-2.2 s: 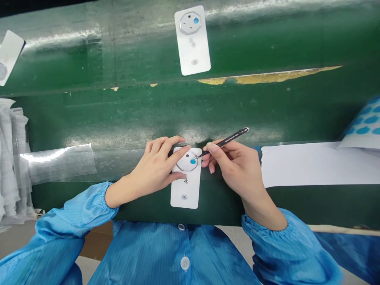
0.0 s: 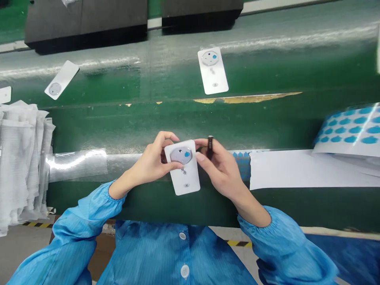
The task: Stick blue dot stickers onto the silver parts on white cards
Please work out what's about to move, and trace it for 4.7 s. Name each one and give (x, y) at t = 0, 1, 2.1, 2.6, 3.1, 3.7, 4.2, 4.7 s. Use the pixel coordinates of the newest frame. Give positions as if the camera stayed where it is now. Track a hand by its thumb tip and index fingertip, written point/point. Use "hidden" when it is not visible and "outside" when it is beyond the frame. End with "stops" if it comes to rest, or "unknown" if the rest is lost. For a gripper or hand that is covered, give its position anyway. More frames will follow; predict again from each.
black tweezers: (210, 146) (194, 140) hidden (174, 151) (217, 66) (263, 116) (346, 218) (253, 146)
white card with silver disc: (183, 167) (181, 160) hidden (148, 143) (214, 54) stops
white card with silver disc: (62, 79) (62, 79) (62, 79) (62, 79) (62, 79) (80, 66) (188, 182) (189, 178)
blue dot sticker: (187, 154) (181, 147) hidden hidden (221, 41) stops
left hand: (185, 166)/(177, 144) (178, 158)/(173, 137) unknown
right hand: (196, 153)/(192, 145) (181, 147)/(179, 149) unknown

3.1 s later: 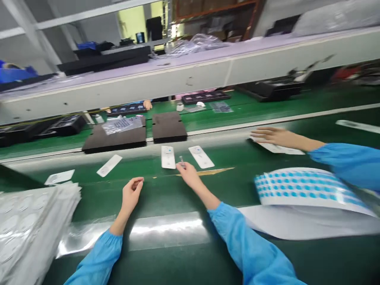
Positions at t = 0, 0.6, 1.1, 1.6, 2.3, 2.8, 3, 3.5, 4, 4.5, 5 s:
black tweezers: (182, 162) (210, 185) (254, 240) (221, 206) (222, 205) (199, 204) stops
white card with silver disc: (109, 165) (116, 161) (177, 225) (182, 230) (180, 227) (179, 224) stops
left hand: (141, 181)/(141, 178) (116, 165)/(109, 162) (179, 214)/(184, 210) (186, 238)/(186, 215) (182, 237)/(181, 217) stops
right hand: (175, 163)/(176, 168) (203, 191)/(198, 190) (236, 231)/(229, 237) (214, 208)/(213, 213) (215, 206)/(214, 211) (190, 206)/(193, 213) stops

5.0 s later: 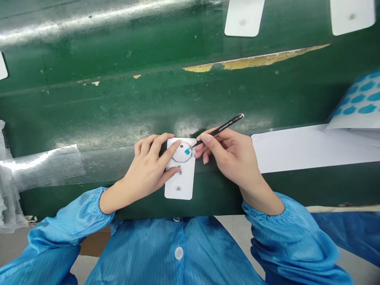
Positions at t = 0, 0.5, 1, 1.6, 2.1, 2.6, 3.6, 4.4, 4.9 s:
black tweezers: (218, 131) (218, 131) (248, 126) (214, 102) (179, 125) (181, 128) (164, 145) (172, 137) (176, 136)
white card with silver disc: (180, 169) (181, 168) (177, 172) (165, 174) (158, 157) (164, 161) (143, 160) (155, 162) (160, 163)
blue dot sticker: (187, 152) (191, 151) (193, 161) (170, 172) (141, 151) hidden hidden (138, 156) hidden
left hand: (178, 167)/(179, 144) (177, 166)/(182, 145) (173, 166)/(178, 140) (170, 168)/(162, 143) (163, 154)/(150, 124) (168, 159)/(154, 129) (147, 140)/(142, 133) (145, 139)/(153, 131) (153, 148)/(157, 132)
right hand: (200, 134)/(198, 141) (201, 133)/(198, 141) (233, 125)/(220, 136) (191, 115)/(185, 109) (158, 144)/(160, 139) (159, 142)/(166, 146) (150, 155)/(155, 158) (155, 144)/(160, 153) (157, 144)/(164, 153)

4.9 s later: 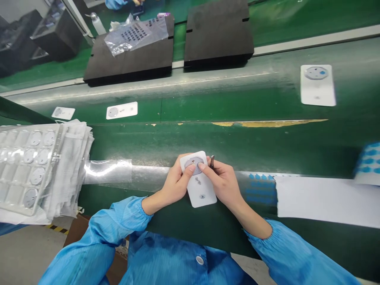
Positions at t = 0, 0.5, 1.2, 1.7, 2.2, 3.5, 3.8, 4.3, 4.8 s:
black tweezers: (212, 162) (210, 159) (214, 161) (308, 163) (278, 175) (246, 167) stops
white card with silver disc: (198, 179) (172, 152) (208, 103) stops
white card with silver disc: (122, 111) (122, 111) (123, 110) (138, 101) (219, 196) (215, 188) stops
left hand: (196, 166)/(196, 157) (171, 132)/(162, 129) (122, 101)/(112, 100) (142, 99)/(129, 88) (211, 189)/(224, 173) (212, 195)/(210, 171) stops
right hand: (198, 164)/(200, 174) (202, 159)/(198, 164) (213, 159)/(198, 159) (289, 162)/(270, 163) (266, 177)/(257, 182) (231, 166)/(229, 172) stops

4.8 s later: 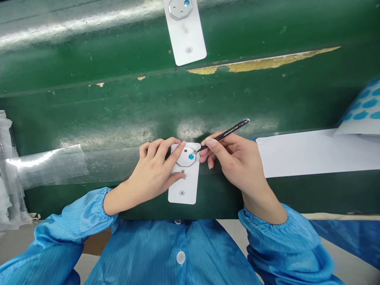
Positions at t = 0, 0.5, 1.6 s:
black tweezers: (223, 136) (222, 136) (166, 135)
white card with silver disc: (184, 173) (183, 173) (159, 163)
blue dot sticker: (191, 157) (191, 156) (150, 139)
left hand: (185, 173)/(184, 146) (185, 174)/(185, 145) (157, 155)/(147, 129)
right hand: (205, 138)/(203, 145) (205, 140)/(202, 146) (143, 146)/(151, 145)

